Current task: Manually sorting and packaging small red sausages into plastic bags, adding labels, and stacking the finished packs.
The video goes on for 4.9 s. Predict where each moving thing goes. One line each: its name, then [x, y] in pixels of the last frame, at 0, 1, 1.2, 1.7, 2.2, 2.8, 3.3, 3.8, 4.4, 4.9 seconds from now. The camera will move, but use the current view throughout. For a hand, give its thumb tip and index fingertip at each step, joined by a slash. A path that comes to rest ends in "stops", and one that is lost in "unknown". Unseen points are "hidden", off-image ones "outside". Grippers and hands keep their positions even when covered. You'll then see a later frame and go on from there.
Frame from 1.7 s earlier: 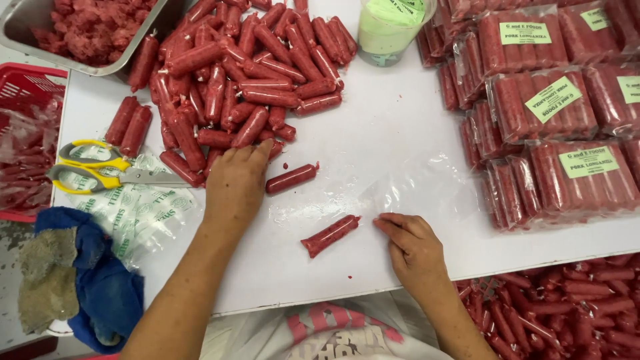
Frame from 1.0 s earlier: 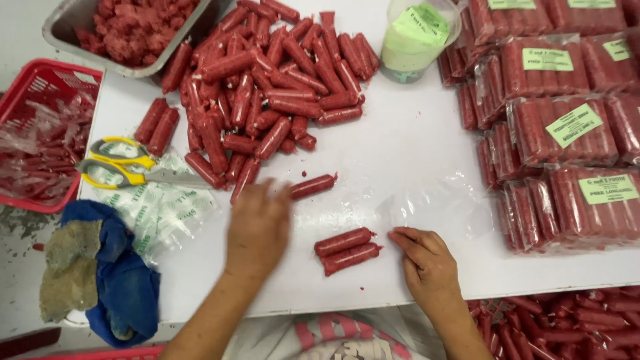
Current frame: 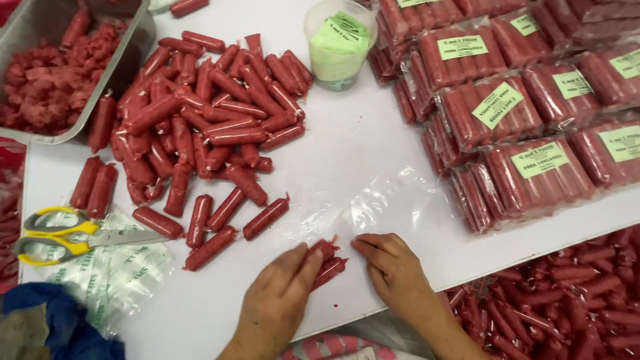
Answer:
clear plastic bag: [385, 205] [392, 201] [392, 204] [386, 211] [392, 205] [400, 205] [399, 210] [390, 223] [361, 229] [350, 233]
small red sausage: [327, 273] [327, 273] [327, 273] [327, 273] [334, 245] [375, 327] [358, 276] [339, 282] [387, 231] [383, 249]
small red sausage: [322, 253] [322, 253] [322, 253] [322, 253] [322, 235] [382, 299] hidden hidden hidden hidden
small red sausage: [312, 251] [311, 253] [311, 253] [313, 242] [315, 230] [375, 282] hidden hidden hidden hidden
small red sausage: hidden hidden hidden [315, 255] [313, 221] hidden hidden hidden hidden [353, 216]
left hand: [303, 276]/[314, 251] [263, 149]/[265, 143] [174, 106]/[185, 98] [309, 277]/[315, 250] [322, 257]/[335, 239] [359, 328]/[394, 265] [358, 291]/[366, 250] [354, 293]/[363, 242] [360, 241]/[365, 205] [367, 261]/[356, 242]
right hand: [371, 258]/[354, 242] [376, 253]/[356, 238] [376, 254]/[356, 239] [372, 258]/[353, 252] [393, 270]/[360, 248] [383, 256]/[375, 229] [393, 278]/[370, 229] [359, 282]/[352, 238] [338, 313]/[302, 305] [387, 223]/[388, 209]

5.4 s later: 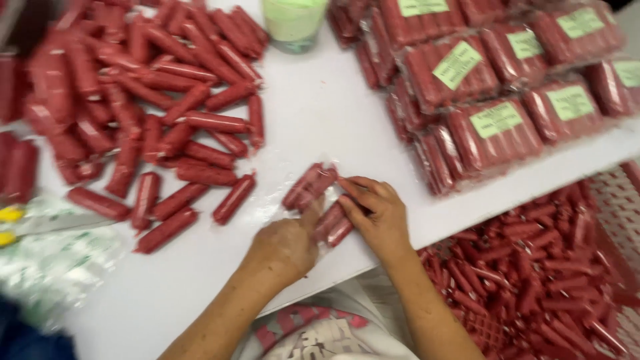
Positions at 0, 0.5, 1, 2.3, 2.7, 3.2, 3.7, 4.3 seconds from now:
clear plastic bag: [308, 208] [307, 217] [306, 212] [338, 196] [329, 196] [338, 198] [350, 200] [318, 217]
small red sausage: [340, 229] [339, 232] [339, 232] [339, 232] [369, 187] [369, 197] [377, 202] [356, 225]
small red sausage: [329, 219] [325, 220] [325, 220] [325, 220] [338, 209] [355, 193] [364, 197] [345, 213]
small red sausage: [316, 188] [323, 187] [323, 187] [323, 187] [326, 180] [330, 172] [340, 173] [324, 190]
small red sausage: [302, 186] [308, 180] [308, 180] [308, 180] [313, 170] [317, 167] [328, 165] [315, 179]
small red sausage: hidden hidden [221, 286] [359, 182] [354, 183] [348, 184] [357, 188] [336, 202]
left hand: [314, 238]/[315, 221] [135, 182]/[117, 156] [202, 299]/[200, 271] [295, 224]/[275, 208] [299, 241]/[293, 247] [336, 232]/[333, 201] [338, 218]/[330, 199] [262, 227]/[246, 215]
right hand: [340, 198]/[340, 180] [346, 200]/[337, 172] [348, 199]/[337, 170] [324, 261]/[321, 206] [323, 210]/[303, 193] [360, 255]/[349, 243] [350, 259]/[343, 249] [339, 182]/[321, 163]

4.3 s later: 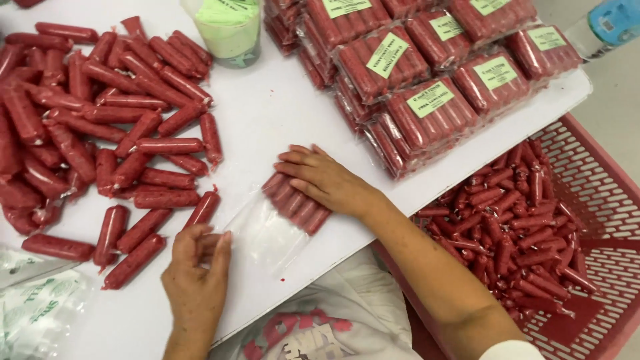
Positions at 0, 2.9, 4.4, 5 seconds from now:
green paper label: hidden [209, 133] [341, 137] [187, 221]
small red sausage: [316, 219] [313, 231] stops
small red sausage: [283, 192] [298, 190] [298, 190] [304, 194]
small red sausage: [273, 183] [298, 177] [298, 177] [301, 181]
small red sausage: [294, 201] [303, 205] [303, 205] [307, 207]
left hand: [226, 238]/[208, 230] [133, 275]/[168, 253] [285, 148]/[286, 128] [192, 234]/[185, 235]
right hand: [295, 182]/[276, 167] [224, 133]/[236, 117] [349, 148]/[355, 147] [318, 245]/[328, 159]

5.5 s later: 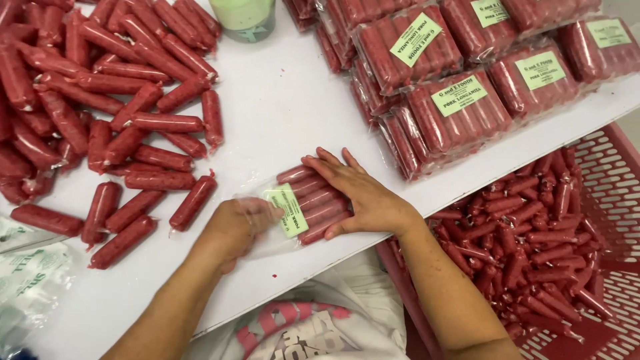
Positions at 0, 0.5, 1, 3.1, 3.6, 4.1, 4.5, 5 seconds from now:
clear plastic bag: [295, 208] [301, 206] [289, 215] outside outside outside hidden hidden
green paper label: [286, 209] [314, 200] [315, 206] outside outside outside hidden hidden
left hand: [275, 214]/[275, 214] [291, 211]/[286, 209] [255, 269]/[257, 261] unknown
right hand: [324, 248]/[307, 159] [325, 241]/[297, 186] [251, 187]/[244, 186] outside outside outside [298, 274]/[271, 263] outside

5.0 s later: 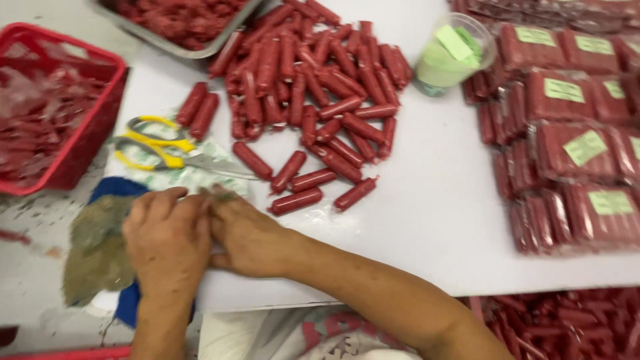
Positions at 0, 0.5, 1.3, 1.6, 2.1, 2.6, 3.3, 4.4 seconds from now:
clear plastic bag: [205, 195] [386, 278] [467, 207] [469, 207] [471, 209] [458, 207] [472, 207] [475, 201]
small red sausage: [355, 194] [355, 194] [415, 203] [452, 219] [452, 219] [452, 219] [452, 219] [445, 231]
small red sausage: [339, 165] [339, 165] [339, 165] [347, 169] [410, 215] [405, 237] stops
small red sausage: [296, 201] [296, 201] [296, 201] [296, 201] [296, 201] [296, 201] [296, 201] [414, 246]
small red sausage: [313, 180] [313, 180] [313, 180] [313, 180] [313, 180] [313, 180] [327, 171] hidden
left hand: [204, 208]/[200, 203] [346, 310]/[356, 255] [373, 217]/[384, 198] [336, 172]/[349, 162] [409, 238]/[410, 207] [308, 212]/[313, 185] [313, 185]/[322, 160] [399, 263]/[419, 216]
right hand: [194, 263]/[191, 216] [454, 271]/[429, 252] [438, 245]/[442, 228] [432, 248]/[436, 236] [441, 239]/[440, 237] [444, 248]/[432, 239] [445, 245]/[447, 232] [459, 261]/[447, 219]

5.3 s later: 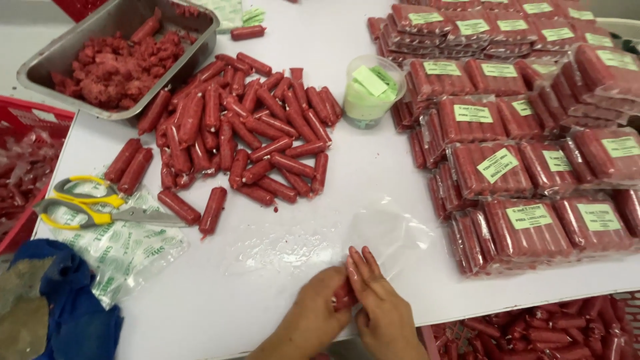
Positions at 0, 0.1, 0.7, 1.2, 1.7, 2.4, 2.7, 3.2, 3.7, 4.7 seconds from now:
clear plastic bag: [392, 232] [385, 232] [348, 246] [332, 250] [321, 251] [318, 252] [321, 249] [329, 247] [321, 253] [343, 239]
small red sausage: [212, 210] [212, 210] [212, 210] [212, 210] [212, 210] [233, 278] [295, 261] [328, 248] [320, 256] [354, 229]
left hand: [354, 305]/[354, 281] [356, 295]/[347, 253] [322, 286]/[354, 262] [327, 282]/[330, 250] [319, 271]/[314, 273] [226, 286]/[220, 259] [289, 276]/[283, 252] [314, 264]/[327, 250] outside [185, 314]/[177, 252]
right hand: [370, 313]/[345, 261] [366, 311]/[341, 266] [331, 309]/[321, 267] [380, 241]/[376, 225] [360, 247]/[360, 233] [360, 249]/[354, 223] [361, 248]/[354, 222] [360, 249]/[351, 223] [363, 248]/[354, 221] [324, 304]/[339, 244]

